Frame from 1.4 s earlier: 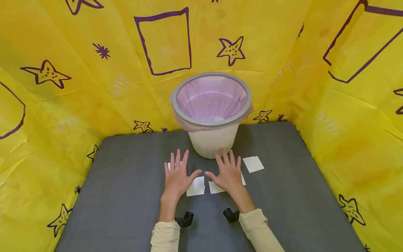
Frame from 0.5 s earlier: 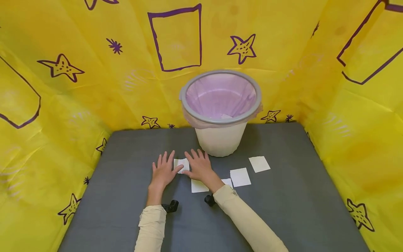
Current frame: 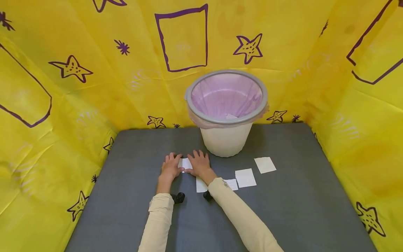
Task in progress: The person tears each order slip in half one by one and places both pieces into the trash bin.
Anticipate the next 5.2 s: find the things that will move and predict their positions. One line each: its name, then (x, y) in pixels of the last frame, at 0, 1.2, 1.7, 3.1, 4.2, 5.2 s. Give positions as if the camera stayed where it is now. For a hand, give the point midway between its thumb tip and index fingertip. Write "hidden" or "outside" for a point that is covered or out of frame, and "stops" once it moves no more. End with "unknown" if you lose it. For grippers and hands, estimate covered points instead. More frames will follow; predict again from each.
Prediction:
white paper order slip: (185, 165) (213, 172) (222, 177) (274, 165) (297, 103) hidden
left hand: (181, 163) (207, 169) (216, 171) (183, 163) (176, 99) (193, 93)
right hand: (183, 164) (210, 167) (220, 169) (273, 158) (298, 88) (259, 92)

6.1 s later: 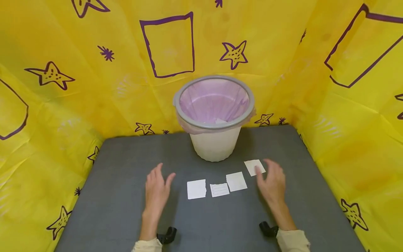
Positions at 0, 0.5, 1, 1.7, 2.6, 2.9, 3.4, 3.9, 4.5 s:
white paper order slip: (196, 189) (196, 189) (196, 189) (197, 189) (212, 164) (220, 150) (226, 142) (251, 143) hidden
left hand: (160, 164) (194, 182) (195, 186) (193, 186) (206, 159) (212, 142) (212, 135) (182, 145) (165, 144)

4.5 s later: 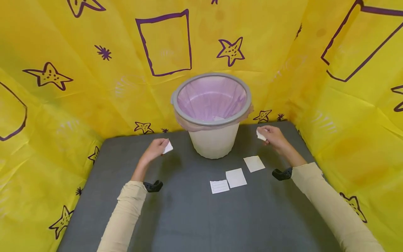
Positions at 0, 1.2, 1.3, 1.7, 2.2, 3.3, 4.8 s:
small printed white order slip: (219, 186) (219, 186) (219, 186) (219, 186) (219, 186) (219, 186) (214, 164)

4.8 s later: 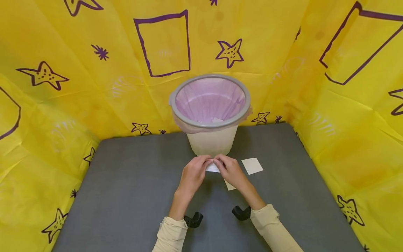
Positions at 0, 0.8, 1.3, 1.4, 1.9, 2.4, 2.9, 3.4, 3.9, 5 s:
small printed white order slip: (213, 167) (200, 169) (177, 161) (173, 157) (151, 119) (197, 93) hidden hidden hidden hidden
left hand: (209, 163) (195, 165) (172, 158) (168, 154) (146, 115) (193, 87) (192, 85) (150, 91) (141, 120) (205, 166)
right hand: (211, 163) (222, 162) (247, 150) (251, 145) (268, 106) (225, 87) (226, 86) (266, 82) (277, 110) (231, 166)

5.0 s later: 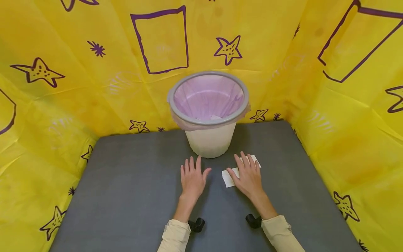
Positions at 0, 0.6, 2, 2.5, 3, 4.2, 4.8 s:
white paper order slip: (230, 178) (230, 178) (218, 161) (216, 158) (195, 157) (135, 105) (192, 91)
left hand: (204, 164) (223, 171) (215, 153) (208, 149) (190, 146) (135, 97) (191, 81)
right hand: (230, 164) (226, 173) (217, 154) (215, 149) (229, 142) (282, 89) (228, 81)

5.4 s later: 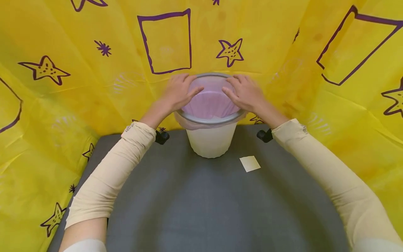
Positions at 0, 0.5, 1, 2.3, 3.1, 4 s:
left hand: (195, 81) (160, 85) (132, 111) (191, 160) (238, 156) (242, 161)
right hand: (225, 82) (253, 78) (275, 101) (253, 155) (249, 159) (247, 166)

